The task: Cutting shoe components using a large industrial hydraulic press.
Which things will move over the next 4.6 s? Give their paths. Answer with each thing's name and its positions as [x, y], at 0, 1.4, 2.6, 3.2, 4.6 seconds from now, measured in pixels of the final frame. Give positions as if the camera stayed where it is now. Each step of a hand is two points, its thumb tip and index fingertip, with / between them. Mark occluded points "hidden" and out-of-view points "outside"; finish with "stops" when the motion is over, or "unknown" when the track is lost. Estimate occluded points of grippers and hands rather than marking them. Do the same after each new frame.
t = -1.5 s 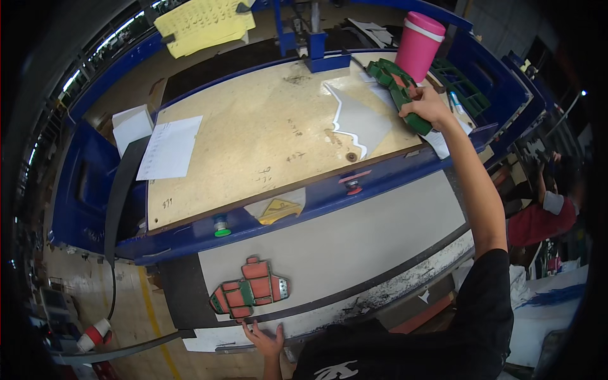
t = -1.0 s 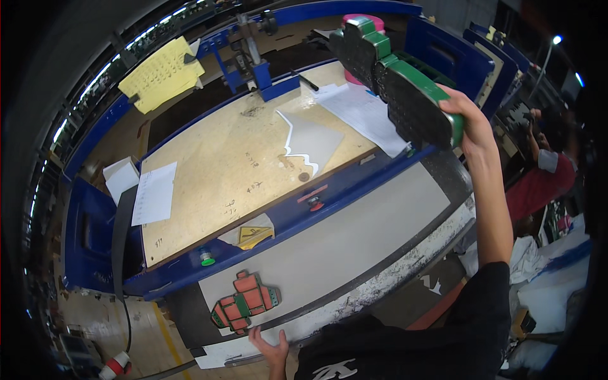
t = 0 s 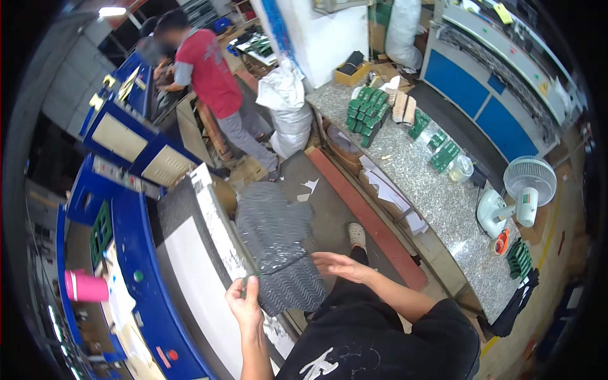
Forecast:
left hand: [252, 276]/[254, 288] [401, 144]/[395, 134] outside outside outside
right hand: [330, 269]/[313, 255] [292, 307]/[289, 331] [276, 362]/[266, 360] [274, 355]/[263, 354] [272, 351]/[262, 350]

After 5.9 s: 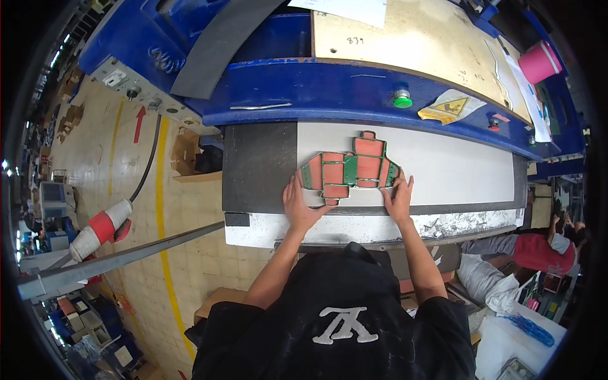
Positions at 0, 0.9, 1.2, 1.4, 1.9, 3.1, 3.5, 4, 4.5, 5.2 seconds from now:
green cutting die with red foam pads: [351, 170] [334, 167] [341, 149] [341, 149] [341, 149] [341, 149] [341, 149] [312, 197] [411, 211] [395, 221]
sliding press table with dark cutting mat: [371, 210] [371, 210] [371, 211] [368, 188] [371, 155] [370, 146] [368, 185] [371, 225] stops
right hand: [383, 189]/[394, 185] [390, 188]/[400, 181] [384, 193]/[400, 175] [375, 179]/[383, 173] [355, 177]/[365, 186] [367, 200]/[372, 189] [365, 223]/[367, 214] [318, 204]/[306, 175] [443, 202]/[465, 175] [336, 239]/[340, 200]

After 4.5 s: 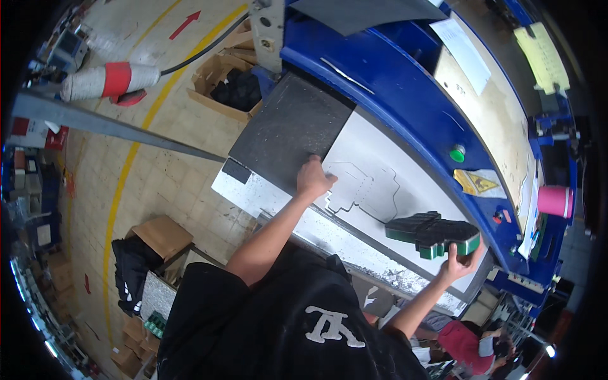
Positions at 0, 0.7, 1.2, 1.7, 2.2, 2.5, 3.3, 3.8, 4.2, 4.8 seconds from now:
green cutting die with red foam pads: [432, 234] [416, 235] [416, 235] [416, 235] [413, 234] [403, 235] [423, 233] [434, 239] stops
large light grey material sheet: [415, 195] [415, 195] [415, 195] [415, 195] [415, 195] [415, 195] [415, 195] [432, 221] [427, 225] [420, 221]
light grey cut shoe component: [363, 188] [363, 194] [399, 204] [385, 197] [391, 219] [337, 158] [329, 153] stops
left hand: [334, 177]/[322, 159] [339, 168]/[340, 173] [333, 165]/[327, 161] [356, 188]/[342, 165] [343, 214]/[354, 215] [287, 180]/[300, 171] [380, 233]/[384, 201] [352, 198]/[345, 186] [317, 145]/[315, 145] [338, 144]/[336, 151]
right hand: [452, 242]/[474, 232] [345, 226]/[371, 195] [404, 214]/[411, 202] [363, 216]/[371, 189] [384, 236]/[418, 252] [385, 223]/[409, 239] [411, 241]/[426, 239] [440, 269]/[440, 275] [434, 270]/[431, 273] [431, 270]/[430, 276]

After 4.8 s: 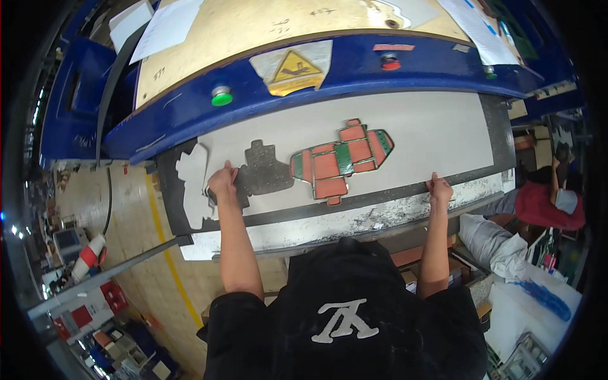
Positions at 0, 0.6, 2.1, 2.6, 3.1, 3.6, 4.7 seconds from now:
green cutting die with red foam pads: [343, 160] [341, 162] [325, 147] [320, 147] [317, 149] [316, 147] [309, 148]
left hand: [226, 162]/[228, 167] [331, 201]/[287, 166] [307, 185]/[276, 159] stops
right hand: [433, 170]/[437, 177] [371, 172]/[383, 159] [366, 160]/[371, 150] [367, 158]/[372, 148] [364, 160]/[372, 147] [360, 158]/[376, 139] [361, 160]/[376, 146]

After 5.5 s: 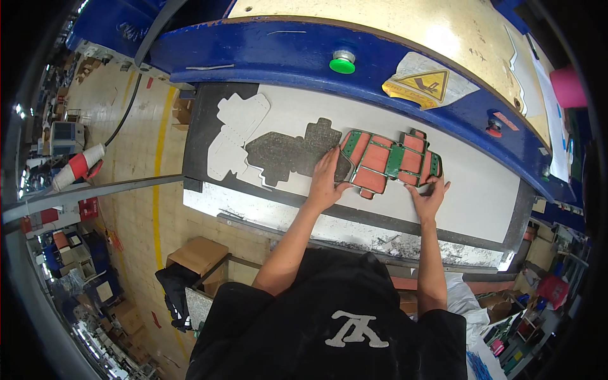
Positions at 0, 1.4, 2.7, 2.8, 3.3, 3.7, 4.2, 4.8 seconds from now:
green cutting die with red foam pads: [394, 161] [393, 160] [388, 116] stops
sliding press table with dark cutting mat: [356, 216] [356, 216] [365, 207] [368, 187] [360, 164] [303, 147] [303, 147] [363, 148]
right hand: [406, 185]/[427, 180] [406, 184]/[426, 179] [381, 227]/[386, 220] [375, 234]/[373, 224] [383, 205]/[383, 193] [394, 194]/[391, 183] [399, 208]/[399, 201] [387, 211]/[385, 198]

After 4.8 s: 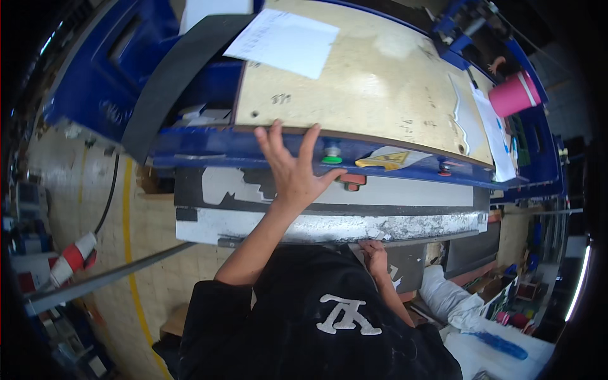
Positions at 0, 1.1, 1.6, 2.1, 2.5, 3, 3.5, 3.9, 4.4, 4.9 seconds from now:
green cutting die with red foam pads: [356, 180] [356, 180] [356, 180] [356, 180] [365, 191] [375, 222] [426, 237] [422, 228] stops
sliding press table with dark cutting mat: [337, 209] [347, 185] [342, 178] [341, 205] [333, 256] stops
light grey cut shoe component: hidden hidden hidden hidden hidden [363, 252] [363, 252] [388, 250] [472, 264] [329, 255]
left hand: [342, 171]/[316, 127] [306, 214]/[299, 196] [300, 226]/[297, 215] [300, 250]/[291, 246] [329, 221]/[316, 226] [332, 243]/[319, 245] [333, 207]/[313, 207] [321, 206]/[314, 210] [310, 210]/[299, 208] [281, 244]/[273, 236]
right hand: [363, 251]/[359, 241] [357, 233]/[363, 220] [357, 227]/[364, 217] [356, 253]/[357, 245] [327, 202]/[337, 175] [352, 234]/[357, 203] [408, 249]/[413, 221] [376, 248]/[378, 221] [385, 224]/[381, 205] [388, 243]/[411, 224]

